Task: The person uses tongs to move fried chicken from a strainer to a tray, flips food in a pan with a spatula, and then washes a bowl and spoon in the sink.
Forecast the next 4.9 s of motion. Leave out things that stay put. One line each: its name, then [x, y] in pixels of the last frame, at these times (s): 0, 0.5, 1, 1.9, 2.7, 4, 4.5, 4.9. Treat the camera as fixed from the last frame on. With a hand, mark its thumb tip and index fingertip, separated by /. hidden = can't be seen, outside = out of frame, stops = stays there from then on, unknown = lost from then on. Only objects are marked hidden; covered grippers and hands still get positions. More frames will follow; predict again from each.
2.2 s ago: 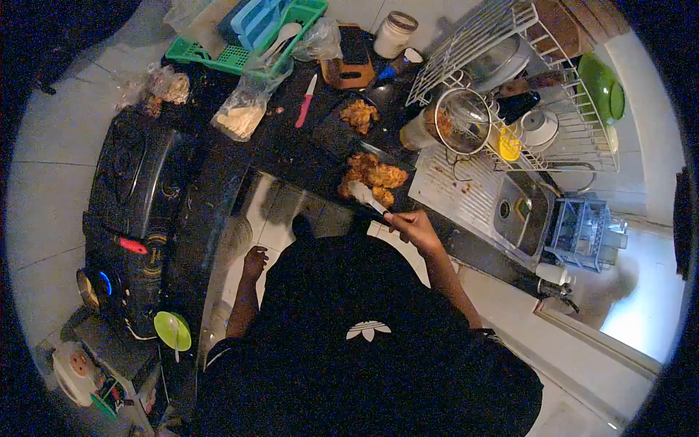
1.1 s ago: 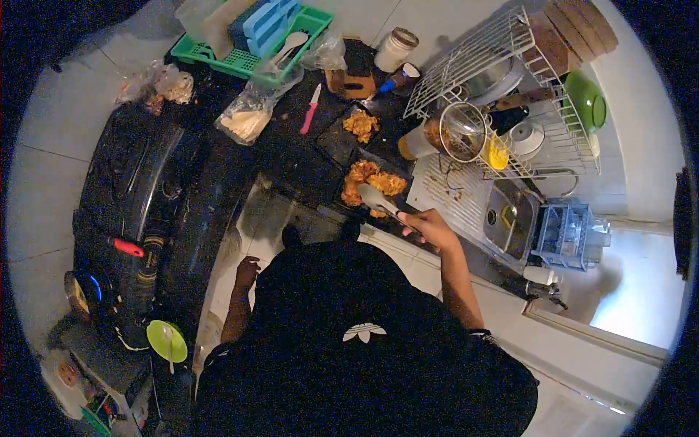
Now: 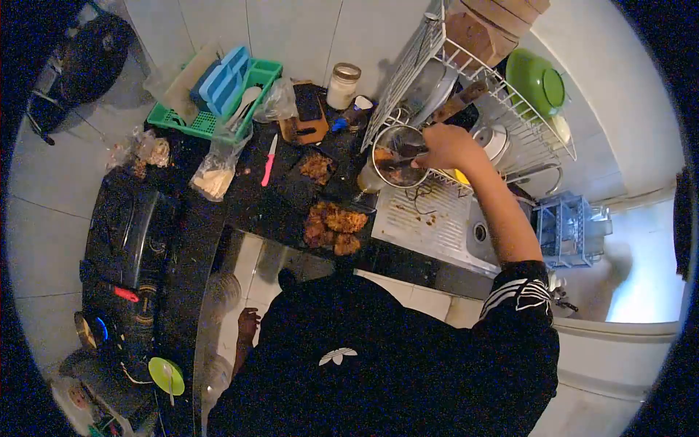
metal tongs: [406, 160] [410, 155] [447, 150] [356, 269] [351, 266] stops
fried chicken piece: [384, 160] [382, 161] [405, 141] [350, 244] stops
left hand: [256, 312]/[256, 309] [255, 311]/[259, 309] [255, 311]/[257, 306] [249, 272]/[253, 271] [247, 283]/[252, 280] [247, 297]/[250, 288] stops
right hand: [418, 167]/[436, 148] [423, 165]/[435, 144] [471, 168]/[483, 156] [363, 286]/[359, 301] [359, 281]/[359, 295] [360, 284]/[363, 298] [368, 282]/[370, 299] [363, 277]/[364, 295]

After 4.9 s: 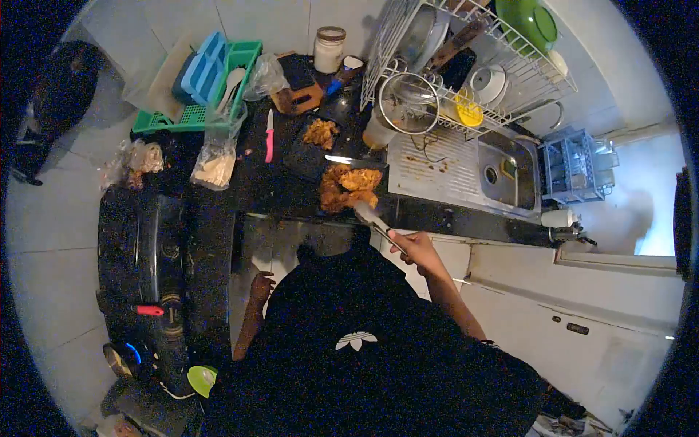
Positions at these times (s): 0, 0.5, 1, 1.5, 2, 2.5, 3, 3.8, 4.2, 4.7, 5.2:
metal tongs: [377, 224] [381, 226] [386, 227] [394, 232] [463, 179] [469, 192] [398, 171] [268, 183] [243, 200] [254, 148] [262, 155]
left hand: [271, 280]/[272, 272] [272, 282]/[273, 275] [276, 280]/[278, 273] [284, 281]/[286, 275] [320, 281]/[322, 274] [336, 291]/[332, 286] [326, 261]/[318, 235] [246, 372]/[235, 349] [233, 371]/[230, 350] [219, 342]/[218, 330] [215, 329]/[214, 320]
right hand: [392, 233]/[395, 252] [397, 240]/[397, 258] [403, 238]/[404, 258] [413, 242]/[414, 260] [478, 221]/[473, 185] [464, 213]/[453, 191] [396, 187]/[384, 188] [283, 166]/[283, 169] [257, 195]/[256, 189] [251, 160]/[255, 148] [261, 157]/[268, 157]

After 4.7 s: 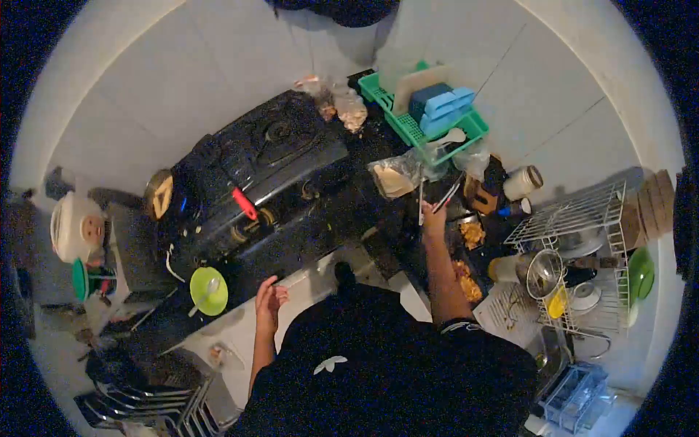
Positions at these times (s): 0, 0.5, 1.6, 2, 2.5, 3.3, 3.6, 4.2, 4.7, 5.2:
metal tongs: [435, 202] [431, 209] [397, 222] [397, 222] hidden hidden hidden hidden hidden hidden
black slotted spatula with red handle: [229, 184] [229, 184] [216, 183] [219, 166] [147, 195] [159, 191] [150, 188] [153, 194] [152, 194] [146, 184]
pale yellow food strips: [162, 196] [162, 196] [162, 196] [162, 196] [162, 196] [161, 202] [158, 204] [158, 205] [163, 205] [153, 208]
left hand: [269, 288]/[275, 278] [277, 277]/[280, 269] [220, 313]/[221, 301] [206, 322]/[205, 310] [201, 321]/[200, 309] [205, 327]/[201, 316] stops
right hand: [422, 205]/[430, 200] [427, 210]/[429, 214] [228, 209]/[235, 195] [232, 186]/[239, 175] [149, 194]/[158, 178] [158, 187]/[169, 170] [154, 187]/[163, 170] [152, 193]/[161, 177] [156, 191]/[163, 176] [143, 177]/[157, 160]

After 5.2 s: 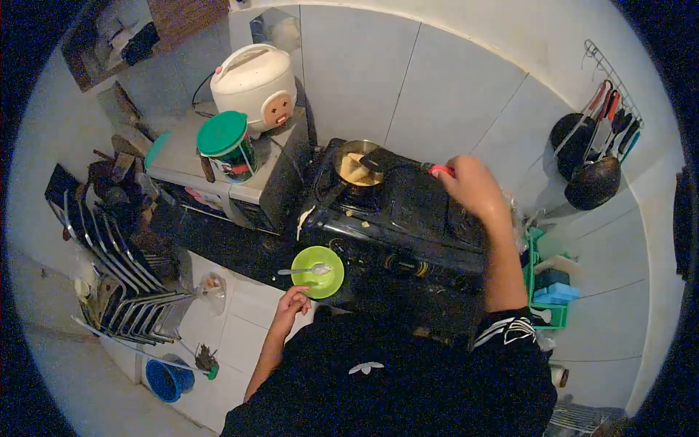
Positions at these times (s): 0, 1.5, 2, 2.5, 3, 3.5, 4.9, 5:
black slotted spatula with red handle: [410, 165] [392, 167] [406, 149] [386, 159] [386, 162] [390, 163] [403, 146] [407, 144]
right hand: [438, 171]/[453, 172] [410, 169]/[430, 178] [437, 150]/[458, 157] [402, 144]/[424, 134] [405, 154]/[429, 147] [407, 155]/[427, 148] [444, 152]/[451, 145] [450, 145]/[451, 136]

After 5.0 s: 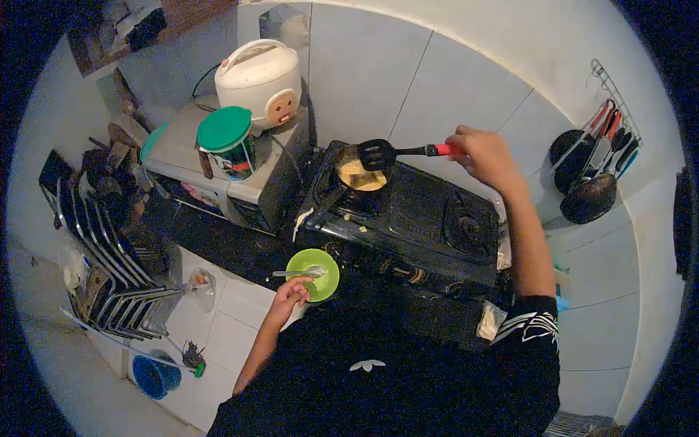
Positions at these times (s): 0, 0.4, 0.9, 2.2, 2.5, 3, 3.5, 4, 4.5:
black slotted spatula with red handle: [413, 152] [406, 152] [418, 150] [399, 131] [380, 146] [384, 158] [402, 159] [392, 164] [404, 168]
left hand: [305, 291]/[311, 280] [304, 291]/[310, 281] [302, 292]/[310, 280] [302, 287]/[308, 275] [301, 284]/[307, 272] [292, 281]/[299, 270] [293, 284]/[300, 273] [298, 287]/[304, 278] [303, 293]/[309, 284]
right hand: [456, 156]/[457, 147] [448, 144]/[442, 135] [466, 141]/[458, 131] [437, 127]/[438, 124] [408, 153]/[407, 151] [407, 166]/[413, 161] [433, 176]/[439, 170] [424, 185]/[426, 175] [428, 190]/[431, 181]

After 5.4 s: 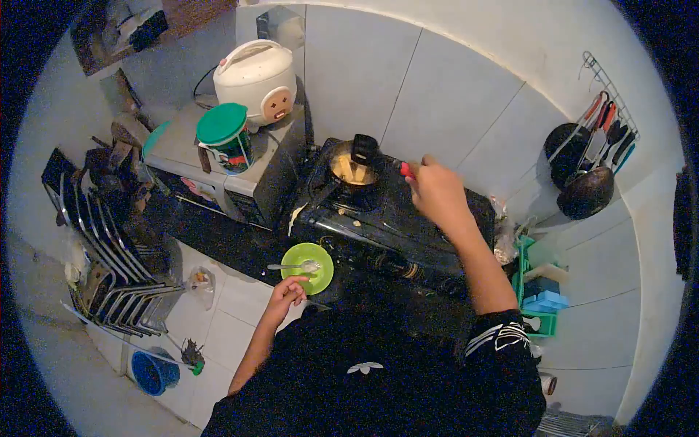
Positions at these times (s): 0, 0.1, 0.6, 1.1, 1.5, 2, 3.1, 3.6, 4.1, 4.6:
black slotted spatula with red handle: [390, 162] [381, 166] [389, 166] [392, 165] [401, 166] [392, 184] [384, 183] [424, 188] [445, 219] [444, 218]
left hand: [301, 290]/[307, 280] [301, 289]/[307, 280] [300, 287]/[307, 279] [301, 288]/[307, 279] [301, 285]/[308, 277] [307, 286]/[314, 273] [318, 288]/[325, 281] [320, 263]/[316, 259] [333, 253]/[322, 248] [332, 252]/[321, 249]
right hand: [414, 179]/[417, 172] [408, 183]/[411, 176] [410, 181]/[416, 178] [414, 182]/[419, 177] [428, 198]/[430, 182] [415, 215]/[416, 199] [405, 210]/[406, 194] [437, 228]/[443, 217] [450, 253]/[456, 246] [448, 252]/[453, 245]

